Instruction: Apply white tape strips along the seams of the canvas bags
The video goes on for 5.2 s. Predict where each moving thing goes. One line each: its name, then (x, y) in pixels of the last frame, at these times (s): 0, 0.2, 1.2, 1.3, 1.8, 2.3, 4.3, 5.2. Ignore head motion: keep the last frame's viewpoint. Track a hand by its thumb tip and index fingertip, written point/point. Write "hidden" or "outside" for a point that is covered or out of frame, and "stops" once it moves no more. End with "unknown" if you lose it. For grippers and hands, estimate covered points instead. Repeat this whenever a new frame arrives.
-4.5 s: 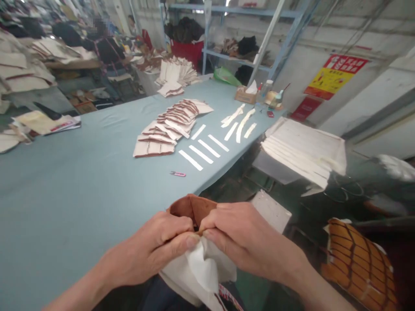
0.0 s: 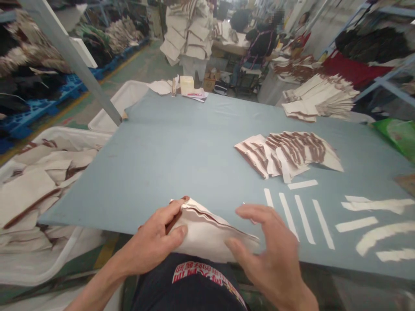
canvas bag with brown lining: hidden (205, 244) (254, 266) (251, 268) (234, 260) (237, 283) hidden hidden
white tape strip: hidden hidden hidden hidden hidden hidden (253, 151) (262, 166)
right hand: (225, 239)/(232, 225) (220, 228)/(217, 228) (253, 242)/(241, 239) (239, 233)/(242, 240) (232, 239)/(236, 239) (221, 237)/(234, 238) (252, 154)/(255, 152) (246, 152)/(249, 151)

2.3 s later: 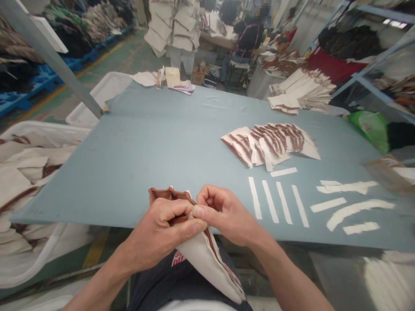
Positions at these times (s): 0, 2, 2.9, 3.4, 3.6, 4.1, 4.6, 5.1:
canvas bag with brown lining: (200, 249) hidden hidden hidden (212, 191) (197, 230) (198, 248) (204, 250)
white tape strip: hidden (237, 143) (246, 157) (234, 143) (240, 160) (208, 198) (200, 219) (203, 205)
right hand: (186, 211)/(202, 213) (237, 146)/(240, 144) (232, 144)/(235, 143) (251, 140)/(246, 152) (248, 153)/(244, 161) (210, 187)/(212, 197) (195, 209)/(205, 217) (200, 205)/(204, 209)

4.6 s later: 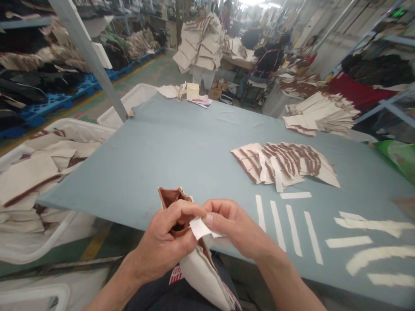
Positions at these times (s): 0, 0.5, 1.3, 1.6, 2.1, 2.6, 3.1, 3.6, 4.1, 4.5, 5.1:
canvas bag with brown lining: (196, 257) (202, 260) (193, 237) (192, 221) (202, 209) (205, 201) (195, 203) (194, 200) (194, 200) (196, 200) (197, 199)
white tape strip: (202, 228) (206, 215) (208, 215) (212, 226) (226, 211) (226, 191) (211, 198) (206, 198) (202, 194) (203, 192) (208, 196)
left hand: (202, 224)/(202, 221) (214, 218)/(199, 225) (187, 211)/(181, 234) (192, 202)/(190, 224) (197, 187)/(200, 209) (194, 179)/(195, 201) (188, 177)/(202, 201) (191, 179)/(203, 197) (191, 180)/(202, 195) (202, 187)/(203, 194) (198, 192)/(201, 198)
right hand: (199, 216)/(207, 227) (203, 214)/(207, 218) (209, 215)/(212, 226) (212, 218)/(220, 231) (220, 189)/(221, 207) (219, 164)/(224, 182) (205, 184)/(210, 197) (205, 186)/(207, 195) (204, 184)/(206, 193) (205, 183)/(205, 191) (205, 189)/(207, 199)

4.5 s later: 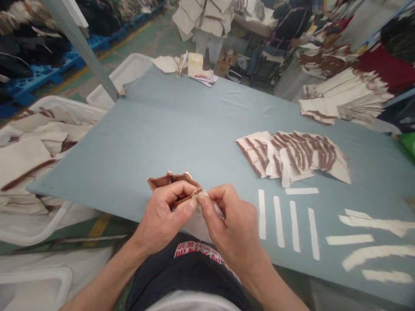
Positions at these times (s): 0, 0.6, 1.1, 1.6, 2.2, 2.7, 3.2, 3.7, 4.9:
canvas bag with brown lining: (190, 216) (192, 216) (195, 224) (195, 235) (214, 302) outside outside outside (246, 268)
white tape strip: (199, 205) (205, 211) (214, 218) (214, 228) outside outside outside outside (258, 295)
left hand: (199, 199)/(200, 206) (193, 206)/(197, 213) (203, 215)/(204, 219) (206, 219)/(200, 225) (197, 255)/(184, 265) (204, 269)/(186, 283) (224, 255)/(214, 266) (227, 274)/(225, 269) (234, 247)/(217, 266)
right hand: (202, 194)/(203, 203) (202, 204)/(205, 215) (206, 211)/(212, 219) (203, 222)/(210, 226) (201, 255)/(194, 254) (212, 248)/(208, 255) (231, 248)/(225, 251) (235, 268)/(259, 281) (256, 248)/(250, 259)

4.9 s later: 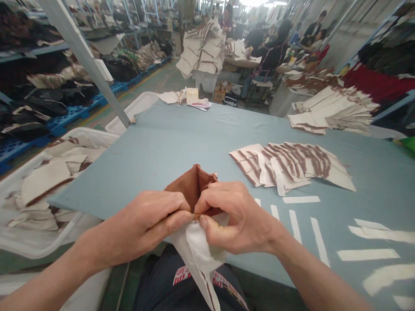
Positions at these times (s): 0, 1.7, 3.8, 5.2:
canvas bag with brown lining: (198, 229) (151, 207) (56, 201) (136, 256)
white tape strip: (204, 246) (124, 220) outside hidden
left hand: (187, 211)/(179, 230) (121, 181)/(110, 198) outside/(26, 166) (157, 201)/(151, 225)
right hand: (207, 216)/(203, 224) (195, 178)/(189, 191) (125, 165)/(148, 170) (145, 219)/(179, 207)

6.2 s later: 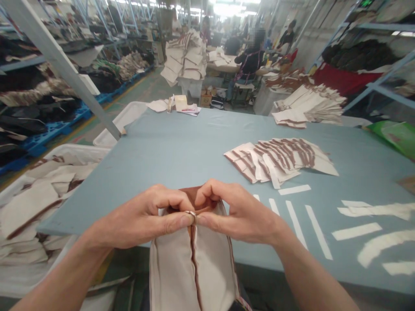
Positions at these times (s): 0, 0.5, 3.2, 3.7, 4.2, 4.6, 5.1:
canvas bag with brown lining: (193, 255) (190, 239) hidden hidden hidden (189, 208) (167, 229)
white tape strip: (257, 165) (257, 165) (256, 162) (252, 154) (224, 154) (199, 185) (176, 206)
left hand: (194, 218)/(183, 232) (195, 203)/(183, 217) unknown
right hand: (195, 218)/(203, 213) (198, 195)/(202, 208) (248, 154)/(252, 153) (247, 143)/(247, 145) (224, 148)/(228, 152) (196, 180)/(201, 179) (179, 195)/(171, 204)

